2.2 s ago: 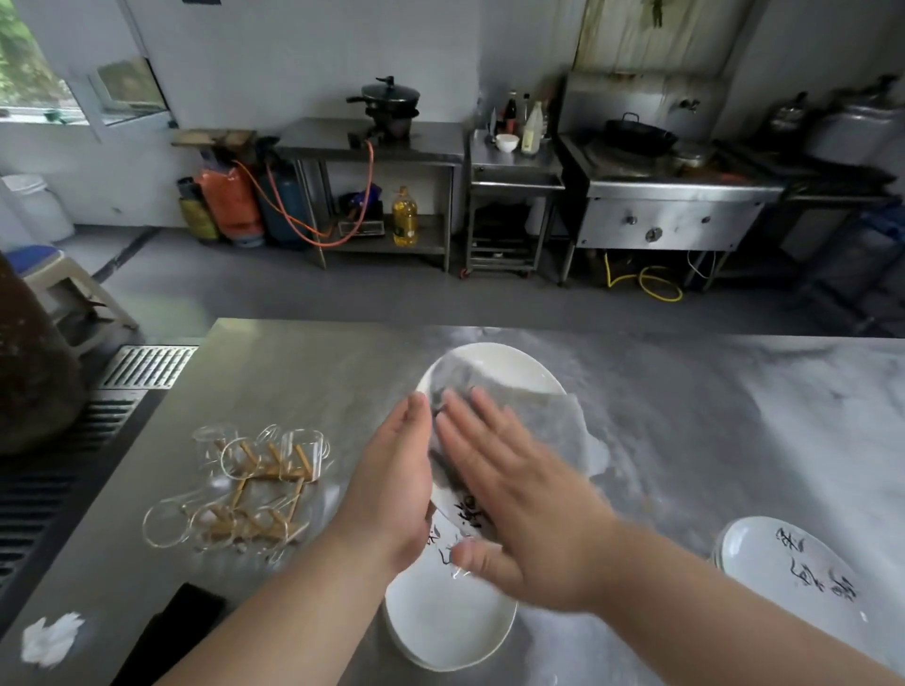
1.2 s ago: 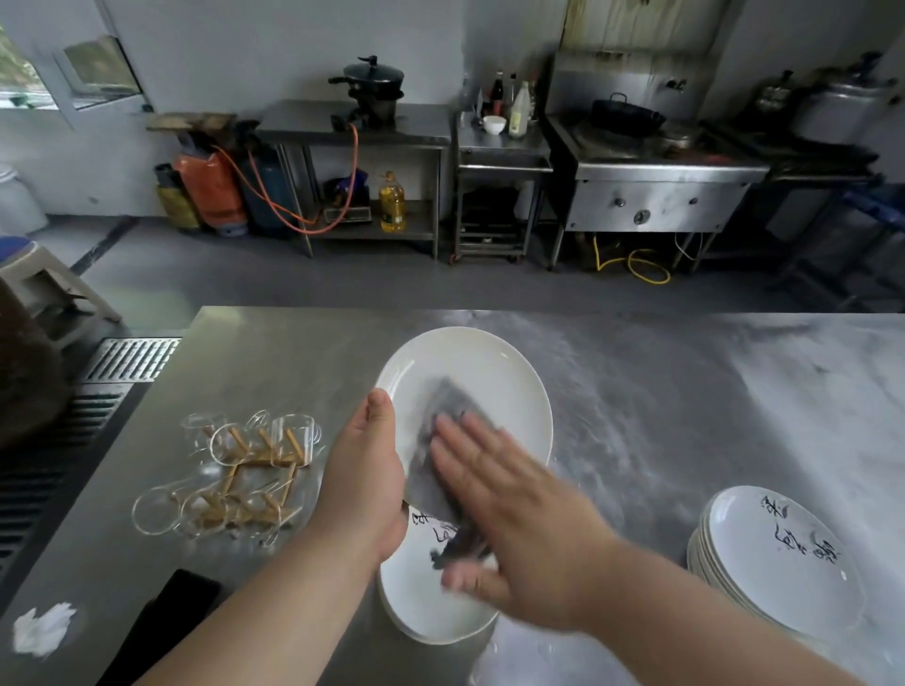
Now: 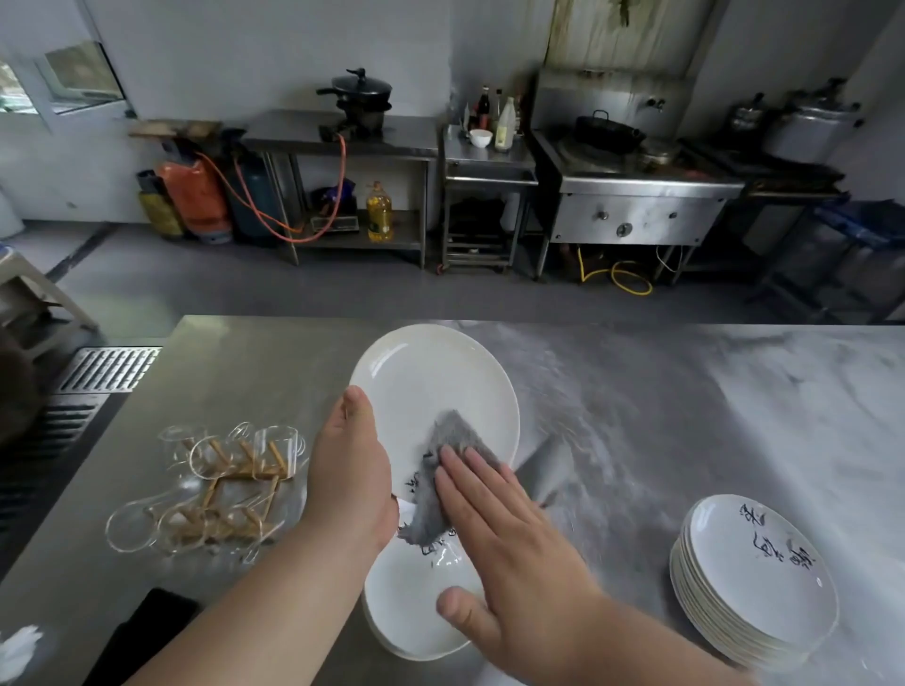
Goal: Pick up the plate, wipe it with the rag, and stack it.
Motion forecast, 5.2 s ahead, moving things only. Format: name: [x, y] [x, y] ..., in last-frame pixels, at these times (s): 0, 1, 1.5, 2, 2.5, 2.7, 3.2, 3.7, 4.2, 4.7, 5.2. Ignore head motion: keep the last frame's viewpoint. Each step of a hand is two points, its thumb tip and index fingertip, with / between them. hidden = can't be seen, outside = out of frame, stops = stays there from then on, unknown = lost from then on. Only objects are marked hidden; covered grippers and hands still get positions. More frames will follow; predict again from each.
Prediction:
white plate with calligraphy: [433, 421] [466, 460] [492, 497] [464, 457] [471, 475] [497, 509] [495, 514] [499, 496] [633, 493] [808, 534] [888, 533]
gray rag: [470, 481] [542, 440] [523, 413] [537, 451] [546, 480] [539, 450] [510, 430] [536, 437] [721, 514] [866, 549] outside
left hand: [343, 382]/[378, 373] [385, 388]/[415, 387] [428, 406]/[457, 415] [382, 409]/[415, 429] [405, 414]/[436, 424] [426, 437]/[450, 456] [433, 423]/[465, 423] [429, 427]/[460, 438] [543, 440]/[587, 499] [766, 490]/[767, 480] [864, 493]/[855, 481]
right hand: [432, 583]/[438, 471] [523, 407]/[541, 420] [511, 393]/[540, 415] [540, 418]/[553, 452] [548, 446]/[556, 476] [535, 414]/[558, 441] [503, 413]/[524, 434] [539, 419]/[556, 442] [727, 497]/[720, 513] [886, 561]/[842, 508] outside

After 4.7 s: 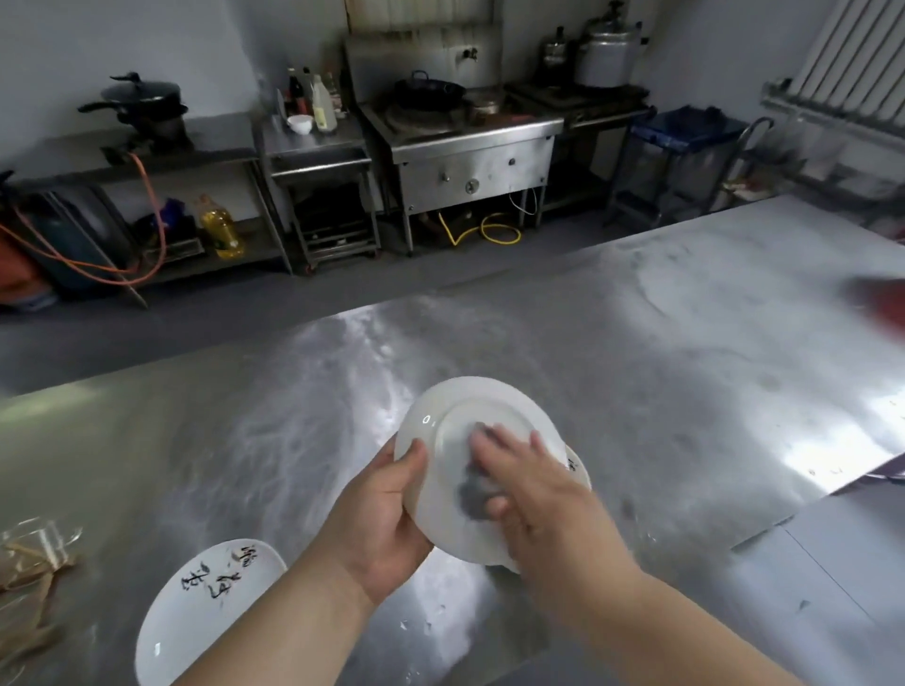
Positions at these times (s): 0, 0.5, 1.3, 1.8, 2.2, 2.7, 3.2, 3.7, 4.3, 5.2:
white plate with calligraphy: [478, 468] [544, 443] [624, 500] [592, 456] [585, 439] [580, 402] [535, 441] [522, 415] [508, 418] [555, 471]
gray rag: [484, 475] [577, 457] [591, 436] [634, 437] [621, 431] [636, 432] [583, 437] [575, 463] [606, 460] [690, 532]
left hand: [428, 442]/[452, 426] [506, 416]/[522, 402] [580, 445]/[587, 419] [542, 427]/[558, 399] [530, 420]/[558, 389] [517, 399]/[542, 363] [494, 418]/[524, 409] [491, 410]/[523, 405] [466, 403]/[509, 402] [513, 445]/[513, 436]
right hand: [501, 480]/[464, 444] [571, 490]/[579, 392] [578, 414]/[558, 365] [626, 406]/[605, 362] [625, 404]/[630, 339] [645, 406]/[662, 359] [572, 435]/[594, 365] [567, 461]/[611, 394] [547, 482]/[566, 409] [614, 445]/[643, 477]

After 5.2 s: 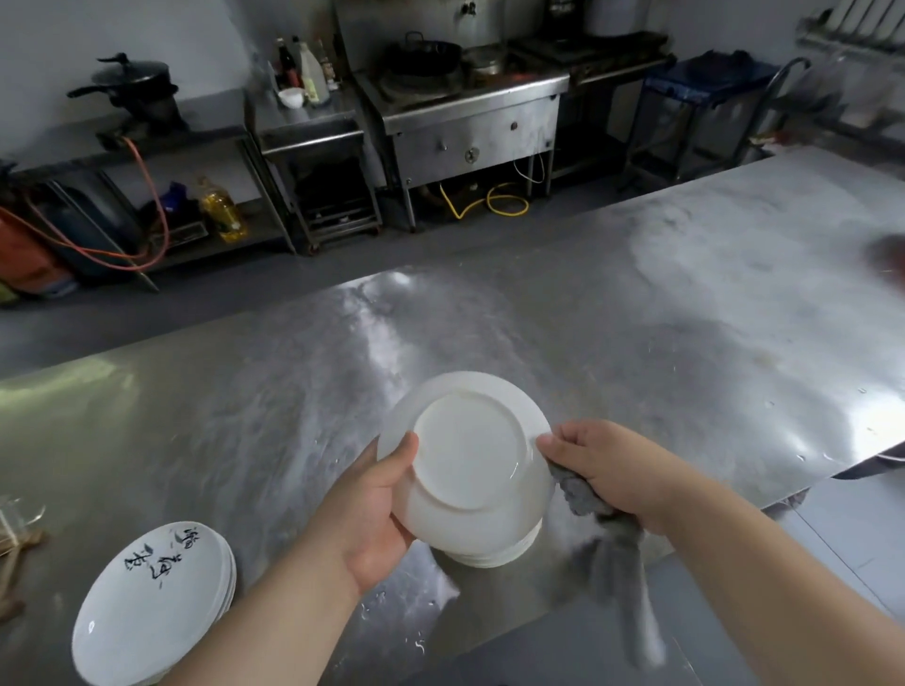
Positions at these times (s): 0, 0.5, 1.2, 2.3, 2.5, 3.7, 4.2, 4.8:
white plate with calligraphy: [465, 461] [477, 466] [473, 474] [481, 471] stops
gray rag: [608, 530] [569, 509] [538, 475] [203, 568] [178, 545] [77, 628] [202, 611] [174, 579]
white plate with calligraphy: [151, 604] [151, 604] [151, 604] [151, 604] [151, 604] [151, 604] [147, 601] [101, 598]
left hand: [416, 434]/[429, 422] [413, 447]/[421, 428] [417, 460]/[398, 457] [148, 617]/[149, 640] [105, 604]/[115, 609] [39, 610]/[46, 651] [94, 610]/[62, 631] [45, 642]/[70, 571]
right hand: [535, 433]/[564, 468] [540, 454]/[540, 433] [525, 466]/[541, 457] [253, 476]/[217, 454] [234, 500]/[213, 472] [84, 570]/[87, 589] [195, 588]/[201, 587] [175, 557]/[170, 565]

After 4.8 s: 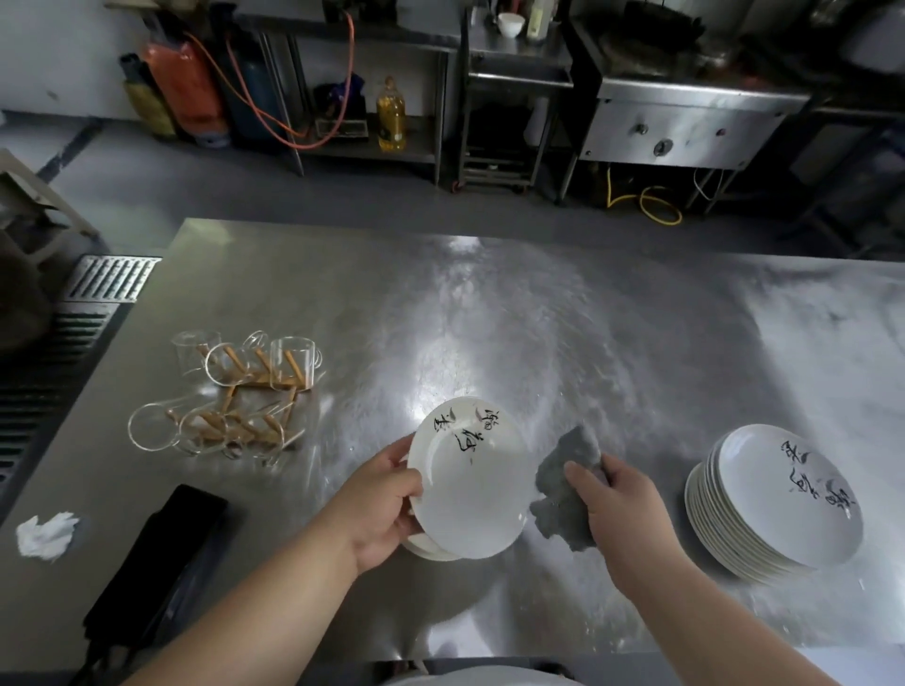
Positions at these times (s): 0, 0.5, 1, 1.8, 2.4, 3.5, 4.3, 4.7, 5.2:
gray rag: [568, 491] [624, 431] [805, 489] outside [891, 551] [849, 468] [809, 514] [823, 490] [840, 425]
white plate with calligraphy: [470, 477] [613, 461] [761, 492] [885, 506] [842, 477] [828, 523] [795, 440] [792, 457] [808, 460]
left hand: [419, 496]/[442, 441] [555, 470]/[592, 401] [702, 519]/[723, 453] [834, 546]/[846, 472] [791, 522]/[793, 452] [763, 452]/[792, 448] [761, 427]/[788, 407] [738, 460]/[772, 434] [765, 414]/[766, 414]
right hand: [569, 471]/[563, 476] [577, 512]/[583, 383] [812, 586]/[736, 433] outside/[837, 446] outside/[835, 523] [858, 433]/[834, 421] [813, 453]/[819, 480] [838, 439]/[840, 472] [846, 387]/[868, 414]

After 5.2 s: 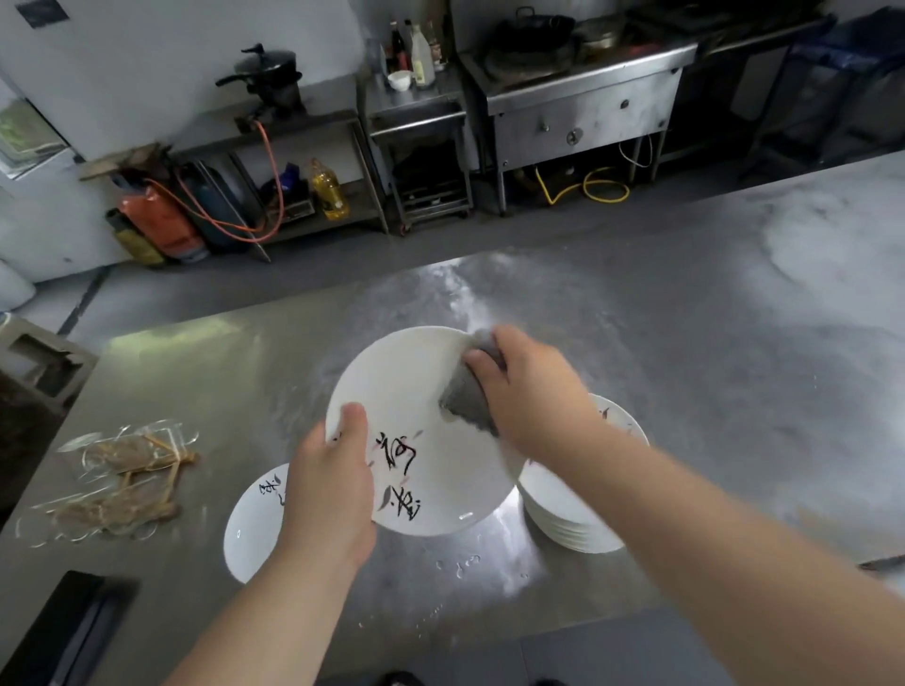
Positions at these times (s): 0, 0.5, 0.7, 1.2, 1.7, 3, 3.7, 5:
gray rag: [474, 389] [474, 448] [491, 403] [482, 427] [503, 425] [437, 485] [477, 436] [491, 419]
white plate with calligraphy: [426, 430] [406, 416] [435, 442] [438, 478] [435, 438] [434, 484] [430, 477] [452, 473]
left hand: [356, 402]/[378, 399] [334, 415]/[357, 415] [371, 429]/[390, 423] [355, 431]/[379, 431] [360, 430]/[445, 465] [400, 465]/[431, 436] [376, 462]/[406, 426] [377, 433]/[427, 422]
right hand: [471, 353]/[497, 372] [477, 399]/[491, 424] [475, 369]/[497, 385] [470, 392]/[503, 410] [514, 400]/[493, 401] [431, 473]/[426, 406] [473, 372]/[491, 410] [444, 357]/[489, 379]

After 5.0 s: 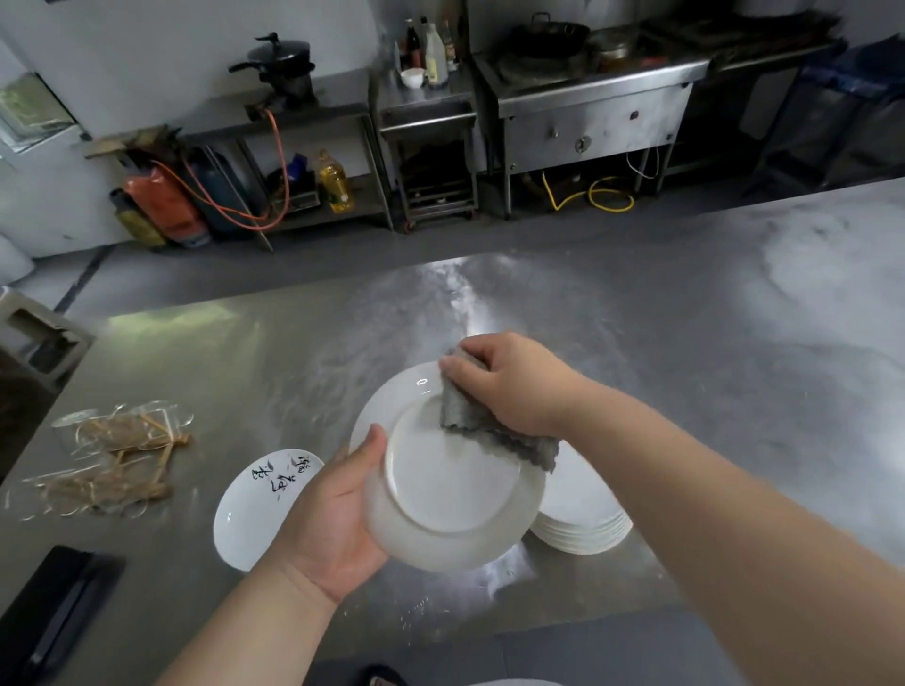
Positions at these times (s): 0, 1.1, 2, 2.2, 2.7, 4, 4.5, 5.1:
gray rag: [488, 414] [484, 454] [677, 483] [677, 483] [628, 483] [322, 509] [265, 461] [246, 445]
white plate with calligraphy: [447, 465] [426, 422] [558, 443] [578, 420] [566, 457] [583, 456] stops
white plate with calligraphy: [273, 511] [273, 511] [273, 511] [273, 511] [273, 511] [262, 505] [168, 405] [249, 419]
left hand: [376, 421]/[425, 414] [364, 405]/[412, 389] [518, 399]/[529, 401] [502, 351]/[536, 382] [511, 435]/[494, 432] [229, 520]/[203, 547] [130, 422]/[149, 400] [219, 460]/[255, 395]
right hand: [446, 351]/[489, 375] [504, 387]/[503, 425] [649, 422]/[626, 460] [662, 390]/[649, 450] [625, 460]/[639, 447] [321, 491]/[335, 488] [264, 418]/[266, 413] [200, 492]/[263, 396]

